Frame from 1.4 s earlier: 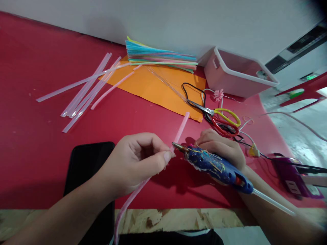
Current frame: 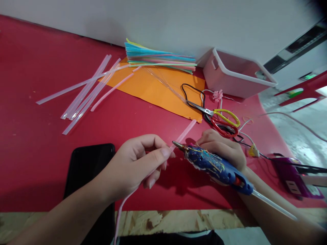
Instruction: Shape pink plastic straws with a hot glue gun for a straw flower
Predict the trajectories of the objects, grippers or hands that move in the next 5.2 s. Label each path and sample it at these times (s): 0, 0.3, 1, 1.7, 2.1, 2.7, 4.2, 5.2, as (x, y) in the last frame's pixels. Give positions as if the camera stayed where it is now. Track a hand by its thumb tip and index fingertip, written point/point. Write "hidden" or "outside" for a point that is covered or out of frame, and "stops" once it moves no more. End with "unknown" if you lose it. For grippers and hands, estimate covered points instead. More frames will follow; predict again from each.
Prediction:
pink plastic straw with pink pipe cleaner: (137, 189) (128, 195) (127, 196) (126, 197) (127, 197) (127, 197) (127, 195) (165, 152)
left hand: (171, 149)/(163, 162) (172, 153)/(166, 159) (172, 153)/(165, 156) (173, 154)/(170, 153) (171, 157)/(171, 151) (170, 158)/(174, 149) (168, 153)/(170, 148) (167, 156)/(172, 144)
right hand: (204, 162)/(197, 157) (202, 161)/(196, 158) (202, 161)/(195, 156) (202, 159)/(198, 156) stops

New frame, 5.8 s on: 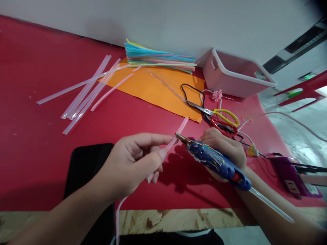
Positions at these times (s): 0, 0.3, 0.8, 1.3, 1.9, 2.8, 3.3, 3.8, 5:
blue hot glue gun: (215, 161) (215, 161) (215, 160) (215, 158) (216, 157) (188, 147) (183, 147) stops
pink plastic straw with pink pipe cleaner: (165, 151) (164, 152) (165, 153) (165, 153) (165, 154) (167, 150) (181, 164) (181, 166) (181, 168)
left hand: (166, 157)/(173, 141) (164, 158)/(174, 140) (161, 163)/(175, 141) (164, 160)/(176, 142) (163, 161)/(176, 141) (165, 153)/(174, 135) (180, 166)/(179, 168) (182, 170)/(179, 166) (180, 172)/(173, 184)
right hand: (201, 156)/(198, 153) (201, 157)/(198, 152) (201, 153)/(198, 152) (202, 154)/(199, 152) (202, 152)/(200, 150) (201, 151)/(186, 139) (207, 138)/(201, 139) (200, 144)/(201, 141) (188, 159)/(193, 151)

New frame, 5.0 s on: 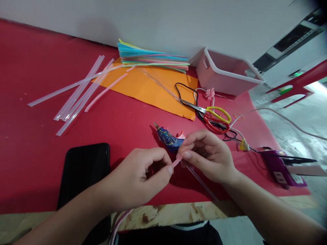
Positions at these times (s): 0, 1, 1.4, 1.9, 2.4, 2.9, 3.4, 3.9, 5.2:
blue hot glue gun: (173, 143) (212, 159) (203, 164) (202, 164) (204, 166) (203, 165) (203, 165) (205, 165) (206, 161)
pink plastic straw with pink pipe cleaner: (174, 165) (160, 141) (126, 191) stops
left hand: (173, 168)/(167, 180) (160, 147)/(155, 157) (160, 149)/(154, 160) (161, 150)/(156, 161) (160, 150)/(156, 160) (160, 149)/(156, 160) (160, 150)/(156, 160) stops
right hand: (180, 155)/(185, 148) (197, 149)/(197, 148) (193, 155)/(188, 153) (194, 153)/(190, 152) (195, 154)/(189, 154) (195, 153)/(189, 153) (196, 153)/(191, 152) (196, 153)/(191, 152) (197, 150)/(192, 150)

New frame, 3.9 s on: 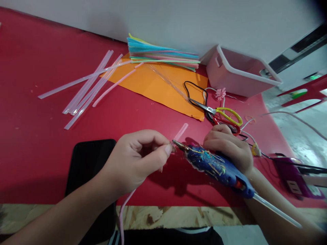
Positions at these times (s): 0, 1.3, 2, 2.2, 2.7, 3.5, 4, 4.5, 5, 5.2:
blue hot glue gun: (217, 168) (219, 164) (219, 162) (219, 161) (219, 159) (186, 141) stops
pink plastic straw with pink pipe cleaner: (134, 191) (134, 191) (134, 191) (134, 191) (134, 191) (142, 176) (154, 183) (157, 186) (158, 186) (155, 183)
left hand: (171, 151)/(168, 159) (169, 152)/(169, 158) (168, 151)/(169, 158) (169, 150)/(168, 158) (170, 152)/(170, 161) (169, 133)/(163, 145) (182, 155)/(177, 164) (184, 166)/(181, 168) (183, 170)/(179, 171) (178, 160)/(174, 163)
right hand: (207, 155)/(201, 153) (209, 151)/(202, 151) (206, 151)/(203, 150) (207, 148)/(202, 149) (205, 148)/(202, 148) (203, 147)/(188, 134) (198, 144)/(192, 143) (194, 148)/(193, 153) (192, 152)/(190, 154) (200, 144)/(193, 138)

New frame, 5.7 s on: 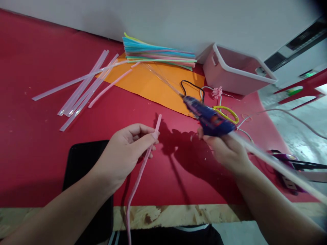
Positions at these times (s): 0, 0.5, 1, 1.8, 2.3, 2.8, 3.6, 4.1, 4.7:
blue hot glue gun: (202, 127) (228, 110) (206, 157) (206, 163) (206, 163) (207, 163) (210, 161) (243, 123) (225, 151)
pink plastic straw with pink pipe cleaner: (142, 171) (140, 172) (141, 173) (140, 175) (140, 175) (139, 175) (137, 176) (137, 176) (133, 174)
left hand: (160, 133)/(155, 138) (160, 134)/(155, 140) (166, 141)/(160, 146) (168, 146)/(165, 150) (169, 152)/(166, 151) (168, 152)/(165, 151) (168, 154)/(167, 149) (167, 144)/(166, 144) (163, 139)/(162, 142)

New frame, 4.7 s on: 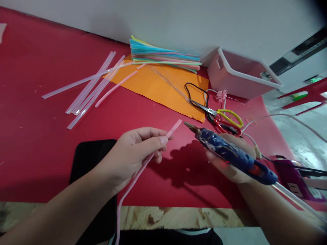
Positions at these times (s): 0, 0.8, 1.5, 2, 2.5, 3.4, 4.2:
blue hot glue gun: (231, 154) (224, 164) (224, 164) (225, 165) (226, 164) (226, 162) (226, 161)
left hand: (169, 140)/(167, 143) (175, 151)/(173, 151) (177, 155)/(176, 149) (175, 155)/(175, 146) (174, 155)/(176, 144) (173, 154)/(177, 142) (172, 154)/(178, 141)
right hand: (207, 153)/(206, 149) (206, 161)/(205, 156) (206, 157)/(206, 156) (206, 157)/(207, 156) (206, 156)/(206, 155) (206, 157)/(207, 153) (207, 157)/(208, 153)

